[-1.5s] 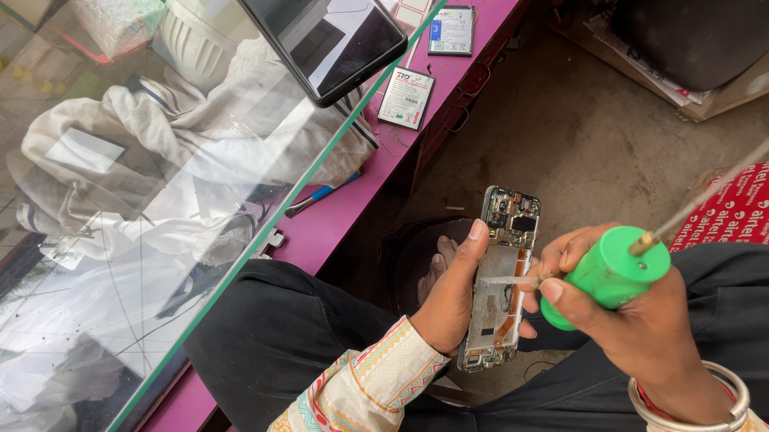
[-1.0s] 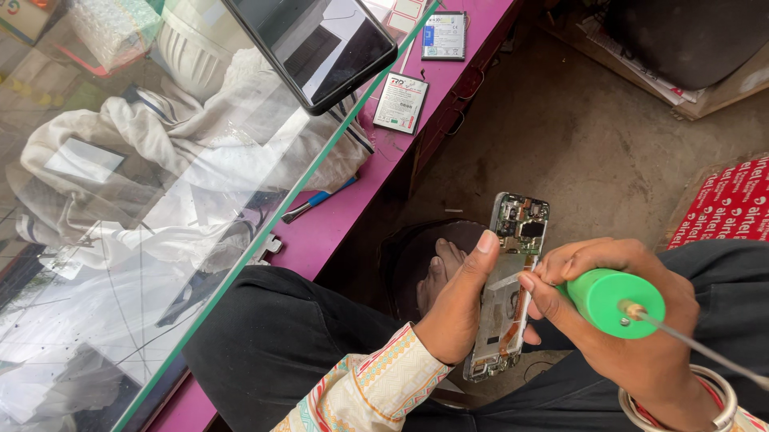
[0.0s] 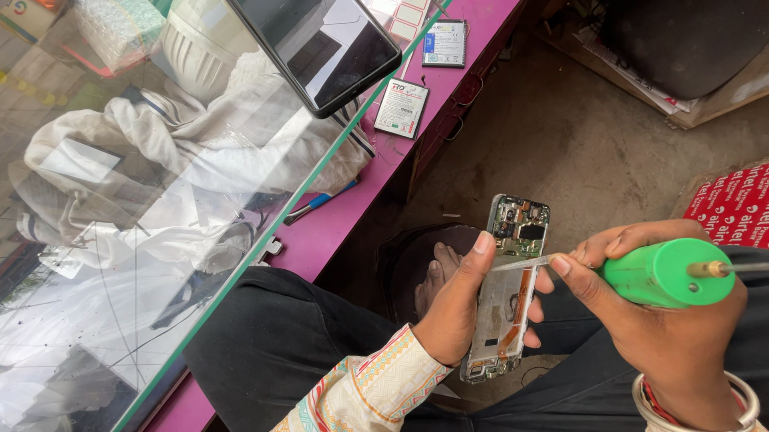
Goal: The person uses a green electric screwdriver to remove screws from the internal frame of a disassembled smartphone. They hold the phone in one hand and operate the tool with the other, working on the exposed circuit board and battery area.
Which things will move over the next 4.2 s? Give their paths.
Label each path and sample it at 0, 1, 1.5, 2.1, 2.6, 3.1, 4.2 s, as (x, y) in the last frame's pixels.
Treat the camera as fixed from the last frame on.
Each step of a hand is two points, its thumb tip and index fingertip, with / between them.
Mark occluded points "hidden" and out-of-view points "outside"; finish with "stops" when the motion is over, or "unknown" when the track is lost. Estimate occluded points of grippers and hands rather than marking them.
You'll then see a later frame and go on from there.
disassembled smartphone frame: (505, 288) (497, 292) (502, 289) (498, 289) (478, 285) (456, 282) (374, 257)
green electric screwdriver: (664, 274) (586, 228) (412, 213) (430, 206) (523, 172) (575, 190) (605, 329)
left hand: (479, 238)/(545, 271) (437, 254)/(532, 270) (455, 253)/(534, 282) (454, 253)/(532, 283) (416, 233)/(509, 234) (380, 222)/(493, 217) (286, 250)/(391, 190)
right hand: (571, 263)/(614, 246) (547, 210)/(565, 204) (396, 196)/(406, 193) (423, 194)/(427, 191) (488, 171)/(494, 170) (530, 170)/(554, 169) (591, 348)/(591, 294)

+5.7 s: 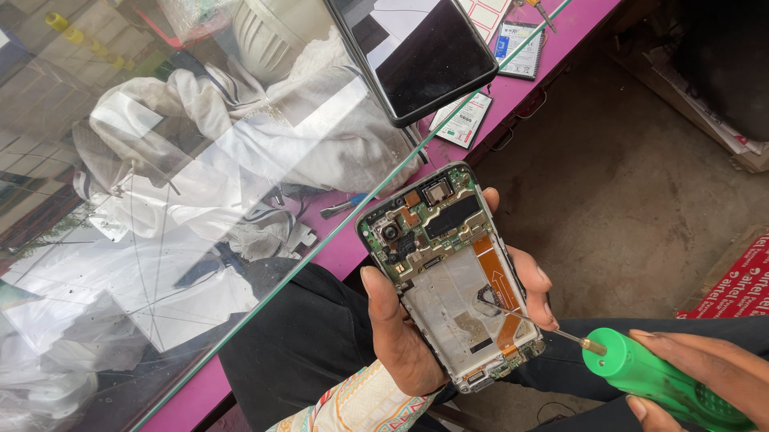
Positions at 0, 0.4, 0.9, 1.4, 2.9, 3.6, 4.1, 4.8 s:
disassembled smartphone frame: (452, 276) (450, 278) (448, 279) (453, 278) (451, 278) (440, 268) (438, 268) (435, 264)
green electric screwdriver: (655, 379) (649, 378) (647, 379) (645, 379) (639, 381) stops
left hand: (359, 274)/(483, 210) (358, 278)/(480, 209) (355, 275)/(480, 211) (359, 275)/(483, 212) (357, 264)/(486, 210) (346, 253)/(476, 201) (344, 254)/(472, 200) (340, 254)/(468, 190)
right hand: (631, 389)/(642, 336) (626, 387)/(637, 335) (622, 388)/(628, 334) (620, 389)/(630, 333) (612, 393)/(617, 335) (619, 402)/(616, 344) stops

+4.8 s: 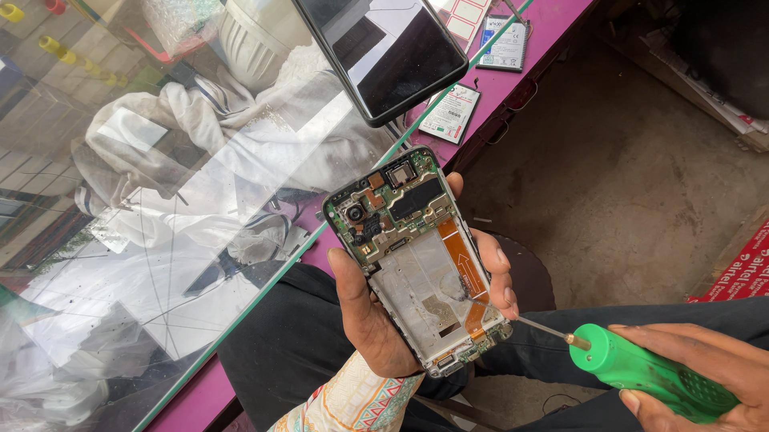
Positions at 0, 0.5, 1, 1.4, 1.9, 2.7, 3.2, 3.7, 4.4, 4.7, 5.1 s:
disassembled smartphone frame: (419, 262) (422, 263) (419, 270) (418, 273) (421, 272) (422, 271) (424, 271) (426, 274) (401, 277) (443, 293) (452, 296)
green electric screwdriver: (645, 373) (637, 370) (609, 357) (604, 352) (604, 351) (600, 350) (599, 351) (600, 357) (610, 346) (603, 349) (609, 347)
left hand: (324, 255)/(450, 186) (326, 252)/(450, 188) (323, 255)/(438, 179) (323, 257)/(438, 179) (325, 257)/(441, 181) (324, 263)/(441, 179) (325, 262)/(444, 178) (325, 256)/(445, 178) (301, 318)/(380, 186) (354, 324)/(430, 206) (371, 324)/(441, 210)
right hand: (624, 388)/(621, 333) (617, 387)/(616, 327) (598, 376)/(589, 322) (584, 367)/(587, 320) (583, 363)/(588, 316) (579, 362)/(587, 315) (577, 360)/(588, 316) (580, 375)/(583, 322) (595, 359)/(598, 311) (591, 372)/(591, 317) (596, 361)/(598, 313)

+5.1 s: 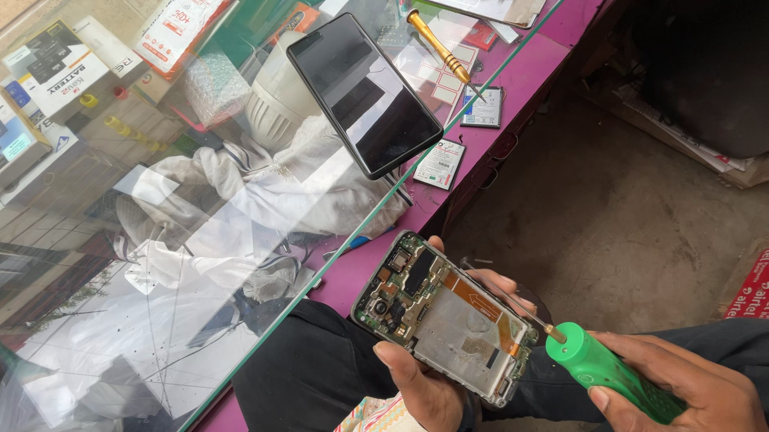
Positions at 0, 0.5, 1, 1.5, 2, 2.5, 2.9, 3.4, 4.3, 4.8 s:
disassembled smartphone frame: (445, 320) (439, 314) (441, 314) (443, 314) (438, 313) (441, 316) (388, 301) (380, 343) (442, 311) (533, 373)
green electric screwdriver: (609, 374) (603, 379) (602, 379) (602, 379) (601, 379) (602, 381) (600, 382) (594, 392) (606, 384) (660, 367)
left hand: (372, 346)/(433, 243) (368, 344)/(427, 239) (373, 346)/(430, 241) (380, 348)/(436, 242) (367, 345)/(427, 238) (373, 353)/(434, 242) (315, 358)/(361, 229) (343, 371)/(339, 246) (374, 325)/(449, 235) (466, 337)/(555, 315)
right hand: (598, 389)/(596, 340) (592, 396)/(590, 347) (591, 394)/(591, 347) (592, 396)/(592, 347) (588, 395)/(588, 347) (590, 396)/(590, 346) (588, 399)/(588, 354) (583, 410)/(579, 356) (596, 407)/(591, 345) (585, 380)/(600, 354)

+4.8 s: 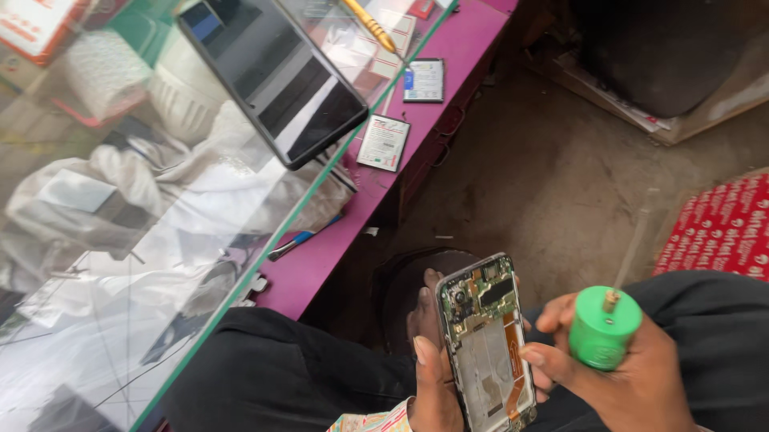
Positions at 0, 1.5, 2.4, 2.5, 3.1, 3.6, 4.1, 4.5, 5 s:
disassembled smartphone frame: (487, 354) (469, 368) (475, 365) (475, 361) (479, 320) (463, 333) (405, 365) (374, 346) (364, 295)
green electric screwdriver: (603, 330) (672, 319) (681, 320) (683, 317) (672, 316) (635, 331) (640, 327) (674, 237) (675, 302)
left hand: (417, 328)/(505, 291) (366, 331)/(510, 298) (364, 329)/(518, 293) (364, 324)/(516, 289) (456, 309)/(462, 273) (394, 294)/(466, 260) (332, 317)/(418, 225) (315, 288)/(403, 215) (307, 287)/(395, 216)
right hand: (537, 352)/(549, 325) (624, 306)/(640, 302) (644, 302)/(659, 302) (648, 301)/(664, 301) (630, 308)/(648, 305) (587, 330)/(606, 312) (611, 339)/(643, 276) (642, 278)/(661, 233) (615, 301)/(631, 262)

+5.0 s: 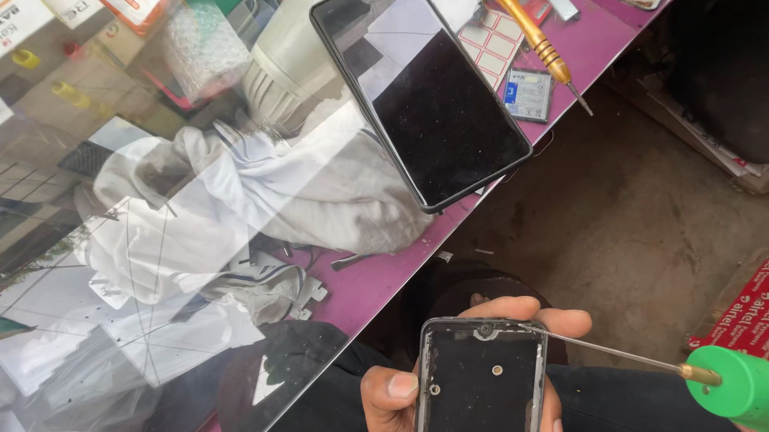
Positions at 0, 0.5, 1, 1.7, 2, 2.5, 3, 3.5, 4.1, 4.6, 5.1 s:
disassembled smartphone frame: (482, 402) (492, 410) (487, 417) (478, 414) (480, 416) (473, 415) (471, 415) (469, 415) (475, 419) (464, 417) (475, 419)
green electric screwdriver: (735, 386) (731, 385) (731, 380) (728, 378) (727, 378) (728, 380) (729, 380) (726, 379) (721, 376) stops
left hand: (405, 372)/(521, 296) (416, 376)/(538, 323) (412, 371)/(532, 317) (404, 361)/(523, 307) (405, 365)/(528, 309) (396, 364)/(521, 301) (394, 367)/(520, 300) (390, 365)/(517, 297) (396, 370)/(524, 303) (387, 367)/(512, 289) (408, 381)/(514, 292)
right hand: (664, 368)/(691, 330) (665, 377)/(692, 340) (707, 383)/(730, 348) (718, 385)/(736, 349) (719, 385)/(738, 348) (725, 381)/(740, 347) (727, 380)/(743, 346) (759, 350)/(700, 349) (699, 393)/(735, 349) unknown

